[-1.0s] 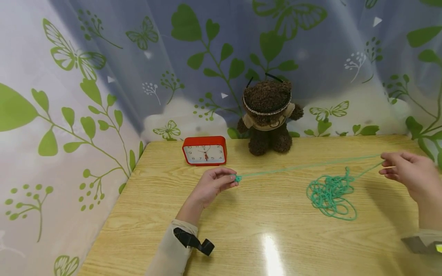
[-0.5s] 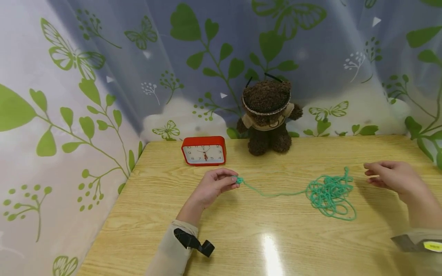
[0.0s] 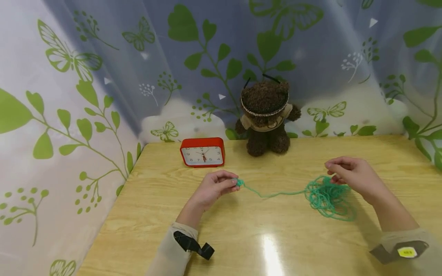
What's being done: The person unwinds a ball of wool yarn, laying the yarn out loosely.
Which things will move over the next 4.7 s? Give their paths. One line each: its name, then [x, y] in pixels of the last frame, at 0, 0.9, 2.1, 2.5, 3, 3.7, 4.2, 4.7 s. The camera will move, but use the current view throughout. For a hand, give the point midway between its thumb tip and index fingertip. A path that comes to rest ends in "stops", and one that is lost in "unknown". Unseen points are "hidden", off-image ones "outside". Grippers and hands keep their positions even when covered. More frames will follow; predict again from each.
right hand: [321, 163] [261, 197] [302, 173] [315, 167] [328, 162] [352, 152] [367, 149] [374, 151]

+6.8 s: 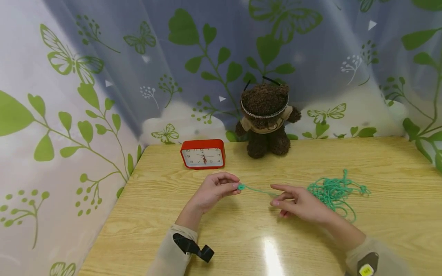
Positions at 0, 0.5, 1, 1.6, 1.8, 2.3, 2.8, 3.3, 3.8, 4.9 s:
green wool yarn: [332, 192] [331, 194] [337, 187] [337, 187] [338, 187] [327, 206] [327, 199] [329, 196] stops
right hand: [270, 191] [268, 201] [283, 185] [284, 185] [285, 184] [299, 178] [317, 168] [328, 164] [340, 159] [361, 159]

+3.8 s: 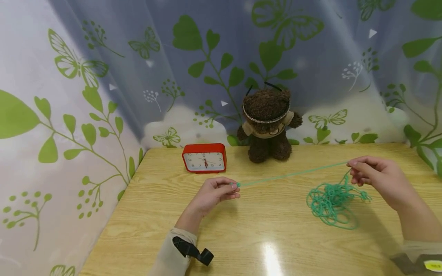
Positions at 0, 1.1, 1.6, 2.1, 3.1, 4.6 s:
green wool yarn: [330, 200] [331, 201] [332, 201] [332, 201] [340, 192] [328, 204]
right hand: [341, 164] [362, 164] [363, 173] [349, 175] [286, 187] [316, 177]

